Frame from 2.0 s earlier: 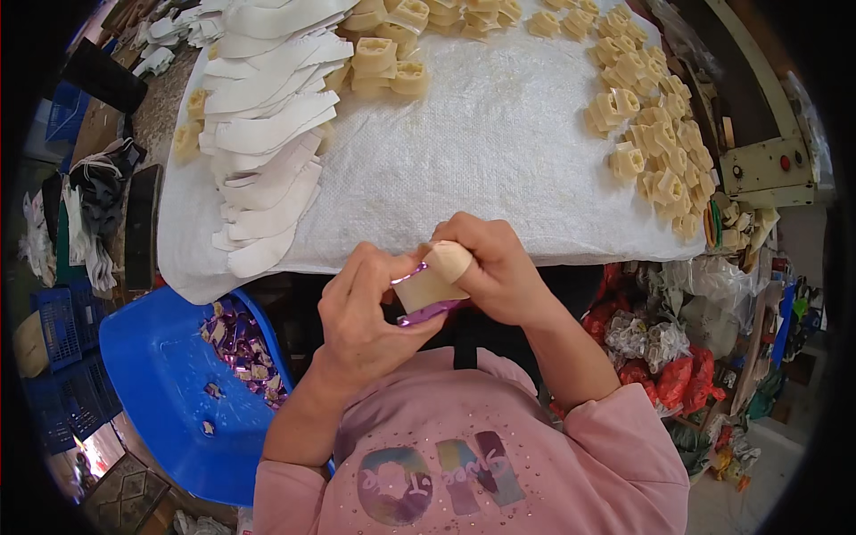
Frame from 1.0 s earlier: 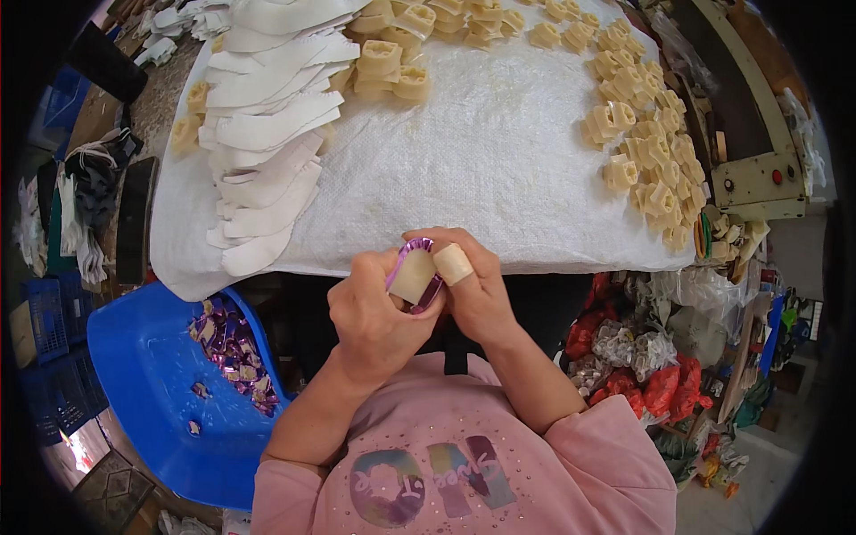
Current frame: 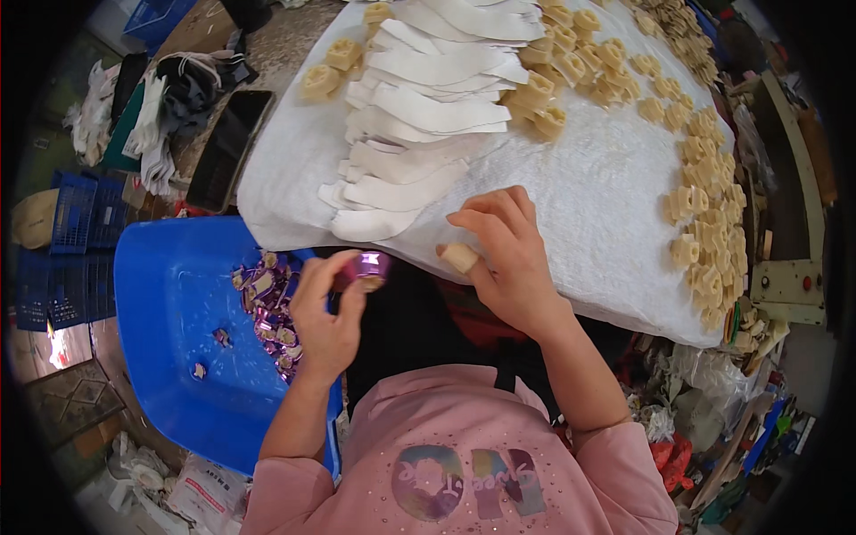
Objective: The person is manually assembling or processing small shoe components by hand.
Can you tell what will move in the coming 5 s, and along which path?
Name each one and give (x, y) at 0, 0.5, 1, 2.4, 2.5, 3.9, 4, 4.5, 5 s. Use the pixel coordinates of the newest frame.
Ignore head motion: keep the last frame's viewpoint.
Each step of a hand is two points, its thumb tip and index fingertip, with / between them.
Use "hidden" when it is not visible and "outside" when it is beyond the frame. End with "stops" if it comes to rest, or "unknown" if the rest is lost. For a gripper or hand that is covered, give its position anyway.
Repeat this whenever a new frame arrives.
curved purple strip with white backing: hidden hidden hidden (387, 172) (387, 172) (614, 205) (563, 220) (471, 214) (472, 216)
left hand: (358, 285)/(354, 262) (298, 272)/(286, 243) (335, 198)/(326, 170) (386, 180)/(378, 163) (381, 179)/(375, 164) (350, 181)/(345, 146) (469, 252)/(471, 199) (470, 226)/(484, 235) (469, 224)/(481, 233)
right hand: (455, 254)/(453, 223) (426, 189)/(412, 164) (392, 168)/(382, 164) (417, 197)/(399, 174) (413, 196)/(397, 175) (636, 235)/(635, 215) (585, 256)/(589, 230) (548, 149)/(566, 121) (553, 138)/(559, 109)

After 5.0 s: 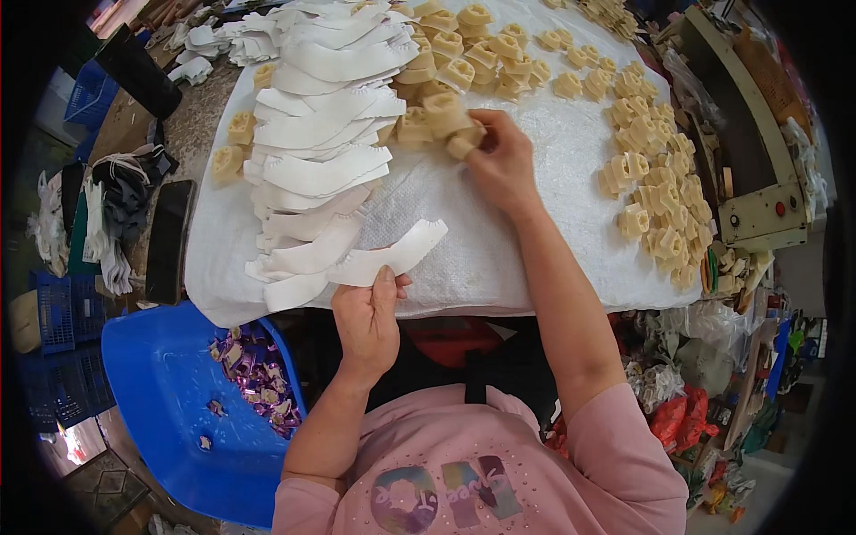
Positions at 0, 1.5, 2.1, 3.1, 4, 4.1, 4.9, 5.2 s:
curved purple strip with white backing: (389, 258) (499, 201) (420, 186) (537, 244) (447, 252) (445, 252) (422, 313) (421, 315)
beige plastic shoe heel: hidden hidden (506, 216) (511, 223) (562, 210) (563, 210) (469, 337) (467, 334)
beige plastic shoe heel: hidden hidden (514, 229) (501, 229) (493, 239) stops
beige plastic shoe heel: (445, 114) hidden (455, 213) stops
left hand: (386, 268)/(404, 270) (492, 201)/(488, 185) (416, 202)/(432, 191) (519, 272)/(520, 256) (435, 262)/(455, 250) (435, 262)/(458, 249) (417, 325)/(453, 289) (424, 327)/(457, 290)
right hand: (464, 150)/(464, 118) (520, 230)/(506, 203) (525, 230)/(511, 208) (512, 241)/(508, 220) (566, 226)/(570, 200) (565, 229)/(571, 203) (469, 332)/(492, 328) (473, 329)/(490, 323)

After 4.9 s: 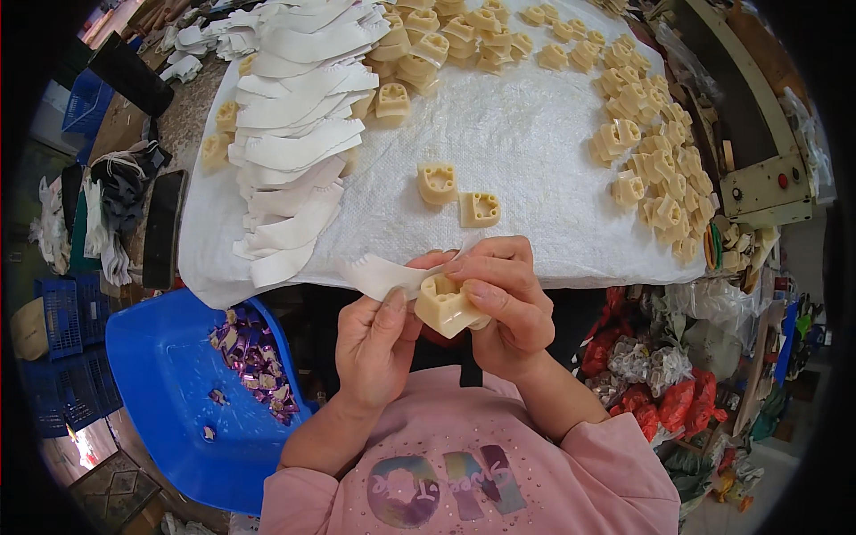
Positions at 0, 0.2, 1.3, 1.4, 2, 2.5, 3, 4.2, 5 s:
curved purple strip with white backing: (397, 278) (397, 282) (431, 277) (429, 274) (433, 292) (436, 307) (473, 297) (469, 290) (466, 296)
beige plastic shoe heel: (445, 302) (445, 300) (443, 278) (440, 275) (445, 318) (418, 277) (461, 318) (467, 303) (481, 303)
left hand: (392, 291)/(432, 256) (400, 293)/(436, 257) (424, 291)/(425, 266) (425, 296)/(430, 269) (447, 307)/(435, 305) (408, 298)/(412, 297) (448, 332)/(452, 327) (451, 303)/(447, 293) (470, 295)/(456, 287)
right hand: (450, 300)/(465, 289) (454, 297)/(464, 285) (459, 303)/(453, 298) (457, 296)/(454, 286) (453, 322)/(453, 315) (446, 319)/(454, 289) (503, 298)/(481, 284) (470, 275)/(454, 252) (478, 306)/(485, 288)

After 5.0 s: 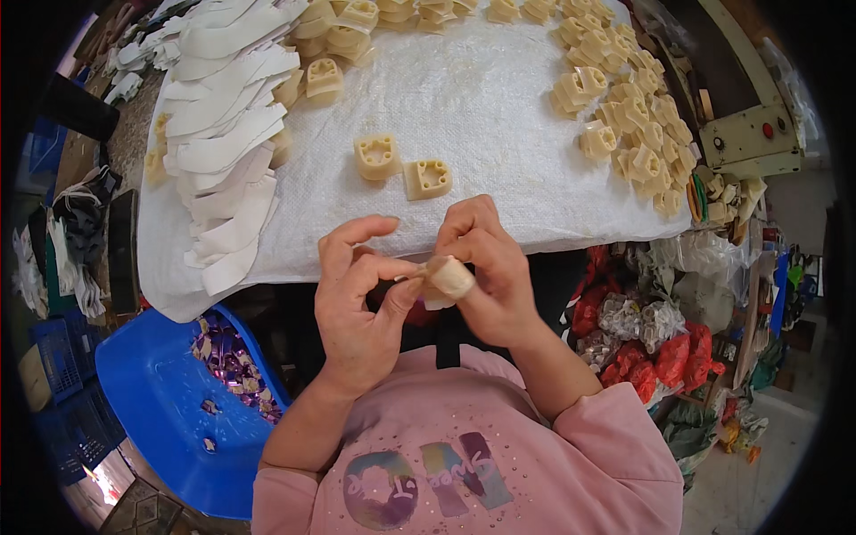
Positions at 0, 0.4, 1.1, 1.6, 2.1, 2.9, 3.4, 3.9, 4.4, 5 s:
curved purple strip with white backing: (416, 278) (413, 282) (398, 271) (388, 264) (382, 254) (416, 277) (410, 301) (409, 295) (409, 291) (372, 274)
beige plastic shoe heel: (436, 284) (438, 267) (425, 312) (398, 285) (400, 272) (404, 266) (407, 282) (399, 274) (397, 272) (374, 280)
left hand: (422, 276)/(407, 269) (401, 322)/(399, 261) (386, 300)/(402, 229) (381, 275)/(375, 222) (376, 300)/(376, 204) (429, 303)/(386, 230) (406, 298)/(397, 253) (422, 288)/(380, 260) (423, 276)/(376, 260) (378, 299)/(372, 273)
right hand: (432, 287)/(438, 266) (437, 287)/(432, 221) (408, 277)/(398, 282) (415, 290)/(381, 250) (423, 246)/(383, 238) (418, 277)/(411, 252) (414, 256)/(412, 262) (423, 241)/(393, 241) (413, 252)/(389, 235) (378, 293)/(389, 266)

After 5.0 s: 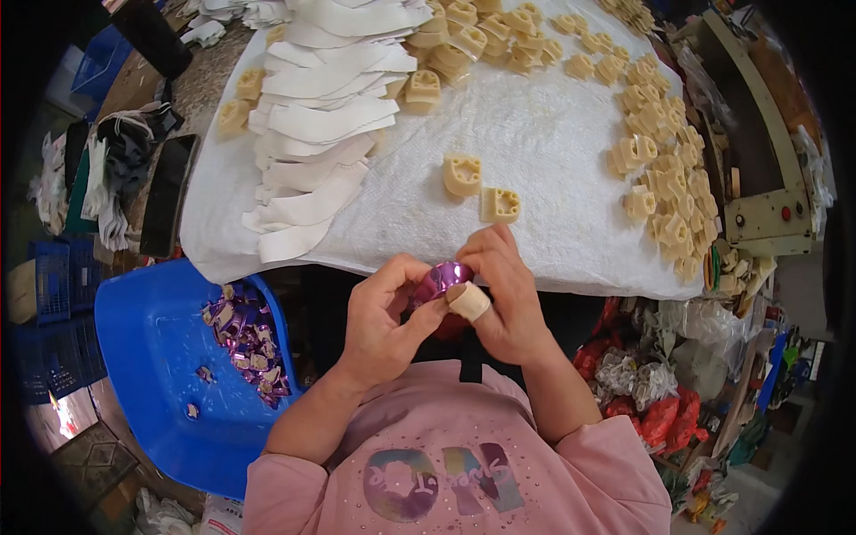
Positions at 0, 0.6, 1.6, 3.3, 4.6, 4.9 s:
curved purple strip with white backing: (443, 278) (255, 287) hidden hidden hidden hidden
beige plastic shoe heel: (443, 284) (258, 295) hidden hidden hidden hidden
beige plastic shoe heel: (500, 205) (500, 205) hidden (461, 291) (447, 262) (458, 276)
curved purple strip with white backing: hidden hidden (399, 183) (407, 260) (439, 274) (443, 277)
left hand: (447, 301)/(440, 278) (253, 305)/(242, 281) (286, 245)/(271, 207) (411, 278)/(443, 247) (431, 283)/(439, 259) (438, 288)/(439, 262)
right hand: (443, 296)/(459, 275) (393, 238)/(381, 218) (446, 184)/(461, 157) (467, 286)/(485, 272) (465, 288)/(460, 276) (465, 298)/(468, 278)

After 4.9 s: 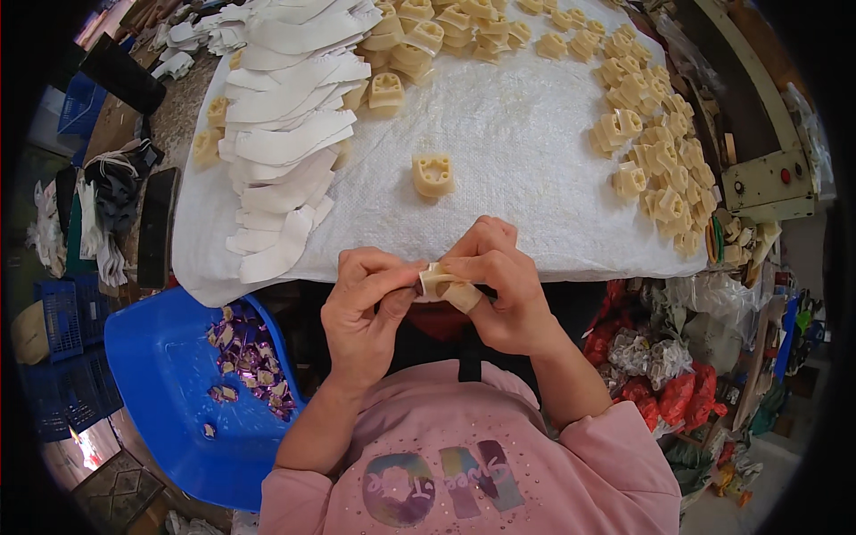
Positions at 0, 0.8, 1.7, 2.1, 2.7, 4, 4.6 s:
beige plastic shoe heel: (435, 280) (415, 275) (451, 293) (438, 299) (440, 290) (446, 307) (457, 328)
curved purple strip with white backing: (421, 282) (406, 310) (425, 312) (420, 306) (430, 280) (425, 307) (457, 348)
left hand: (417, 294)/(415, 267) (405, 300)/(416, 290) (440, 310)/(440, 306) (420, 307)/(419, 311) (430, 293)/(421, 277) (420, 294)/(442, 243) (417, 316)/(421, 232)
right hand: (449, 300)/(445, 281) (438, 316)/(438, 288) (476, 292)/(447, 278) (466, 286)/(448, 265) (469, 283)/(456, 249) (447, 322)/(448, 260) (432, 289)/(427, 301)

